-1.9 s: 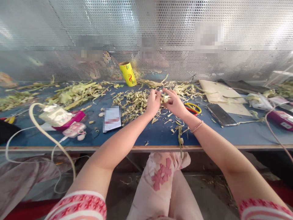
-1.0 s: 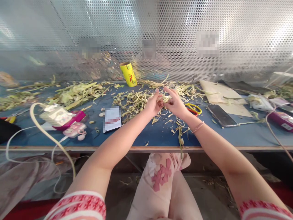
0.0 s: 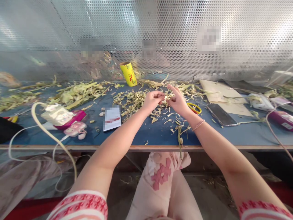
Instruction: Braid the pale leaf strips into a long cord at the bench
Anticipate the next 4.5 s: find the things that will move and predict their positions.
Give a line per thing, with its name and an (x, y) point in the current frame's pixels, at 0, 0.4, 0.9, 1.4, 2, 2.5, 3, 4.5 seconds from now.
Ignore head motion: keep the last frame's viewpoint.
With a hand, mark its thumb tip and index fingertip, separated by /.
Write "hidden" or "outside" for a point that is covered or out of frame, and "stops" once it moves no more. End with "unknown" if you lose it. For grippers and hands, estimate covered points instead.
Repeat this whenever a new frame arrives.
right hand: (167, 100)/(166, 83) (168, 100)/(166, 83) (165, 103)/(160, 90) (164, 102)/(163, 89) (167, 93)/(171, 99) (168, 96)/(171, 98) (167, 93)/(171, 97) (166, 90)/(171, 94)

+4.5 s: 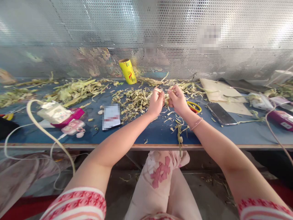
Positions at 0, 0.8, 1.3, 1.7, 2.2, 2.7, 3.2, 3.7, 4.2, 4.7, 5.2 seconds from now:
pale leaf strip braid: (166, 93) (168, 94) (166, 95) (165, 95) (163, 99) (166, 98) (164, 98) (165, 97) (167, 96) (164, 95) (166, 97)
left hand: (166, 90)/(162, 94) (170, 96)/(166, 96) (165, 97)/(165, 99) (161, 95)/(161, 98) (161, 94)/(160, 97) (166, 96)/(162, 101) (165, 96)/(162, 101) (166, 96)/(163, 99) (169, 99)/(166, 99) unknown
right hand: (167, 88)/(171, 92) (168, 92)/(170, 96) (165, 95)/(169, 96) (170, 92)/(170, 94) (173, 105)/(175, 100) (172, 108)/(172, 102) (167, 102)/(166, 103) (164, 99)/(166, 103) (168, 93)/(168, 99) (166, 94)/(166, 98) (168, 96)/(168, 98)

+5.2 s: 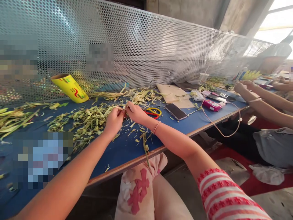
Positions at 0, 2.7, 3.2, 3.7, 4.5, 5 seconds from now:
pale leaf strip braid: (124, 109) (124, 110) (120, 110) (115, 106) (119, 108) (118, 107)
left hand: (125, 110)/(124, 112) (123, 111)/(122, 113) (120, 110)/(119, 110) (110, 107)/(108, 105) (118, 109)/(116, 112) (118, 110)/(117, 113)

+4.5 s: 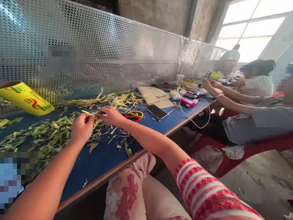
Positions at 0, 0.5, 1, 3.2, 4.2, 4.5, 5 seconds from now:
right hand: (96, 116)/(99, 116) (93, 115)/(94, 117) (94, 113)/(94, 115) (99, 110)/(101, 116) (98, 112)/(100, 114) (96, 113)/(99, 115) (98, 112)/(101, 114)

